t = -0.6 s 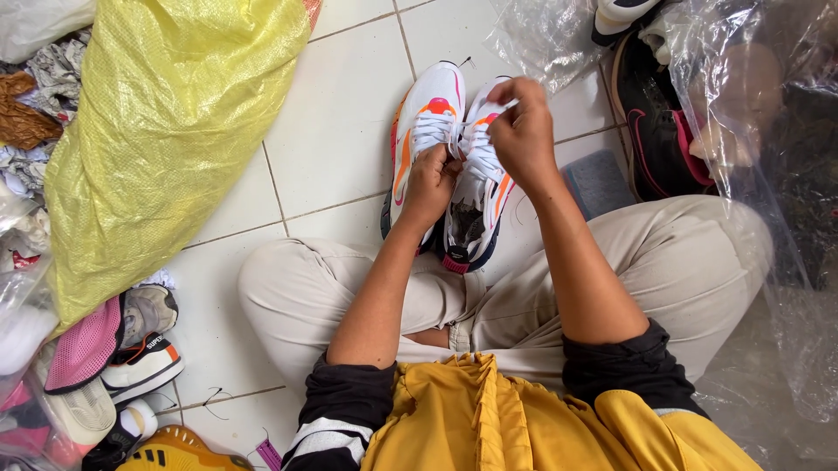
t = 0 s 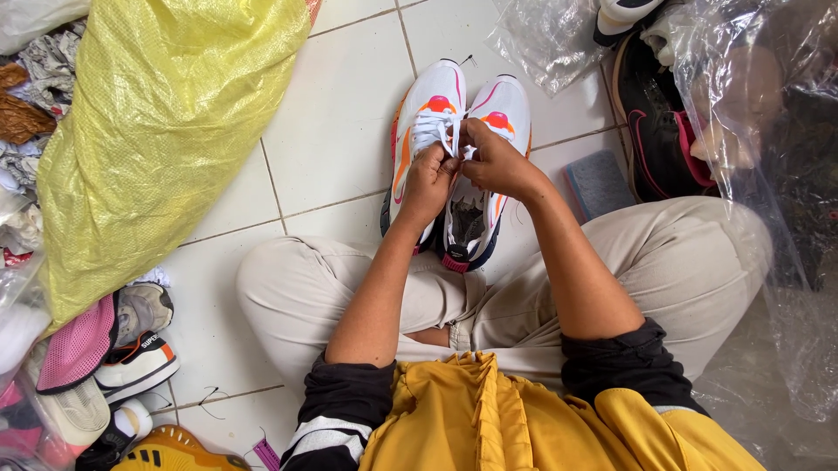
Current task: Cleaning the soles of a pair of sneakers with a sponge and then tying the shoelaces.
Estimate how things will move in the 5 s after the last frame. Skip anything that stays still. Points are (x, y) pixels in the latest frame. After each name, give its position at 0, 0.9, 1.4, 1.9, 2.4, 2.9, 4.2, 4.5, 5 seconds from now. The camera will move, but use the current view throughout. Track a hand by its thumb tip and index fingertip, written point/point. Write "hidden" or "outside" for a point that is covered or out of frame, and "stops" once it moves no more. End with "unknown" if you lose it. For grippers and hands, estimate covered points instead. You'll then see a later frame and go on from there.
white shoelaces: (453, 140) (449, 141) (451, 139) (450, 144) (445, 152) (451, 156) (455, 160) stops
left hand: (457, 155)/(454, 161) (457, 148)/(452, 160) (457, 152)/(457, 149) (452, 170)/(439, 134) (443, 164)/(439, 138) (444, 161)/(444, 143) (458, 175)/(445, 169) (455, 171)/(444, 181) (437, 170)/(438, 165)
right hand: (467, 166)/(452, 139) (450, 145)/(449, 142) (454, 135)/(447, 136) (454, 142)/(460, 144) (448, 168)/(443, 152) (459, 163)/(453, 155) (462, 160)/(456, 160) (459, 158)/(454, 162) (462, 165)/(455, 161)

